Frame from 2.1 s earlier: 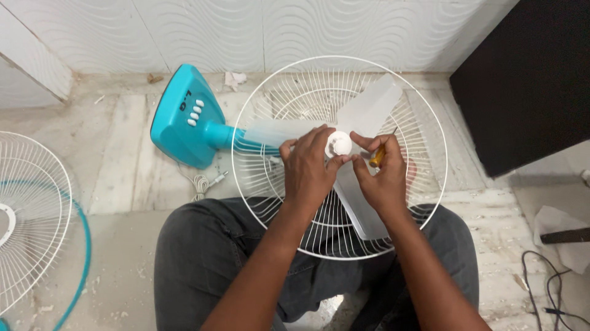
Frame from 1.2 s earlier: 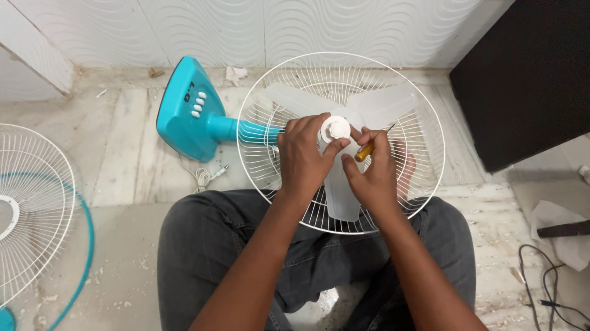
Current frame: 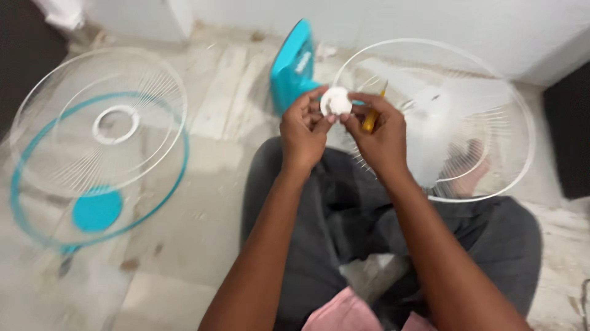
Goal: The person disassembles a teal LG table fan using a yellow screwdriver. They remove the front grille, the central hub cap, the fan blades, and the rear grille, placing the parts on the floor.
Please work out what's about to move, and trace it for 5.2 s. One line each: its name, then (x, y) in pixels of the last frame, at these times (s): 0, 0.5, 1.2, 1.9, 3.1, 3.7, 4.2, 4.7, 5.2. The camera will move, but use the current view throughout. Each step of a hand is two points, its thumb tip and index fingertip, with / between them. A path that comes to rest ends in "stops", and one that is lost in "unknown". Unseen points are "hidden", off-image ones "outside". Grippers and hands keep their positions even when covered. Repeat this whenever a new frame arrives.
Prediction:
white round hub cap: (336, 102) (180, 165) (169, 230) (170, 223) stops
translucent three-blade fan propeller: (427, 99) (427, 99) (427, 99) (427, 99) (427, 99) (427, 99) (435, 117) stops
yellow screwdriver: (373, 114) (203, 160) (184, 216) (171, 191) (489, 123) (470, 154) (455, 146) stops
left hand: (335, 112)/(325, 84) (192, 175)/(171, 160) (175, 243)/(160, 233) (175, 217)/(159, 203) (407, 106)/(398, 94) (415, 132)/(405, 121) (419, 148)/(414, 120) (432, 127)/(426, 123) (427, 136)/(426, 122)
right hand: (343, 115)/(350, 96) (187, 172)/(182, 154) (175, 243)/(173, 222) (172, 214)/(157, 196) (471, 108)/(482, 100) (445, 139)/(488, 135) (430, 143)/(455, 120) (428, 147)/(465, 133) (429, 159)/(469, 136)

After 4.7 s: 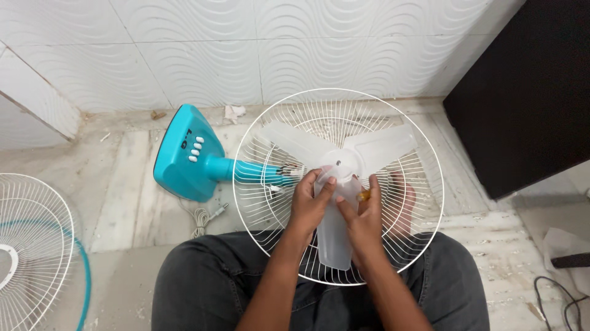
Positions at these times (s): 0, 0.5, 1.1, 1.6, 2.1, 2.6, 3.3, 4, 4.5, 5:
translucent three-blade fan propeller: (338, 165) (339, 168) (338, 152) (312, 151) (129, 160) outside outside outside stops
yellow screwdriver: (364, 195) (367, 193) (371, 177) (352, 173) (236, 181) (131, 225) (33, 272) (82, 225) (247, 167) (361, 204)
left hand: (337, 179)/(333, 171) (336, 189)/(332, 171) (335, 174)/(332, 159) (292, 160)/(303, 165) (103, 176)/(123, 166) outside outside outside/(2, 235) (167, 159)/(167, 139) (318, 214)/(305, 187)
right hand: (340, 201)/(372, 174) (345, 212)/(376, 174) (347, 188)/(379, 156) (327, 188)/(355, 150) (214, 192)/(215, 168) (91, 236)/(102, 218) (2, 281)/(14, 279) (54, 222)/(56, 224) (226, 153)/(225, 142) (340, 217)/(342, 202)

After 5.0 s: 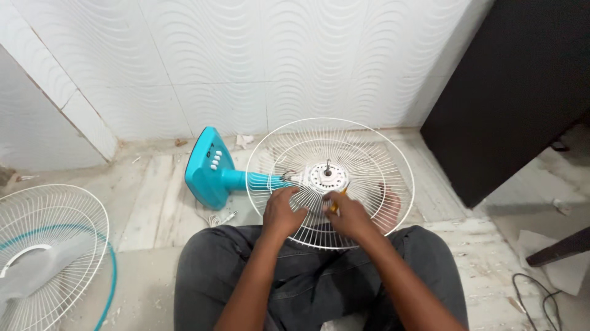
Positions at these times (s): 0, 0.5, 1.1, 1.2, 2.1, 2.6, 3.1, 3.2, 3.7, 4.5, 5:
yellow screwdriver: (338, 200) (333, 204) (332, 186) (335, 171) (334, 166) (334, 163) (336, 164) (337, 163) (338, 166) (338, 160) (334, 165)
left hand: (306, 208)/(296, 188) (296, 205)/(295, 191) (313, 189)/(312, 158) (315, 190)/(312, 162) (321, 190)/(314, 163) (318, 183)/(318, 161) (318, 188)/(318, 165) (318, 189)/(318, 166) (318, 188)/(317, 169) (318, 182)/(313, 172) (320, 186)/(311, 180)
right hand: (323, 210)/(324, 200) (323, 213)/(324, 203) (315, 196)/(319, 191) (318, 185)/(320, 173) (327, 181)/(317, 164) (325, 182)/(323, 166) (328, 179)/(330, 167) (326, 178)/(330, 166) (329, 180)/(332, 168) (320, 189)/(327, 170) (325, 185)/(327, 168)

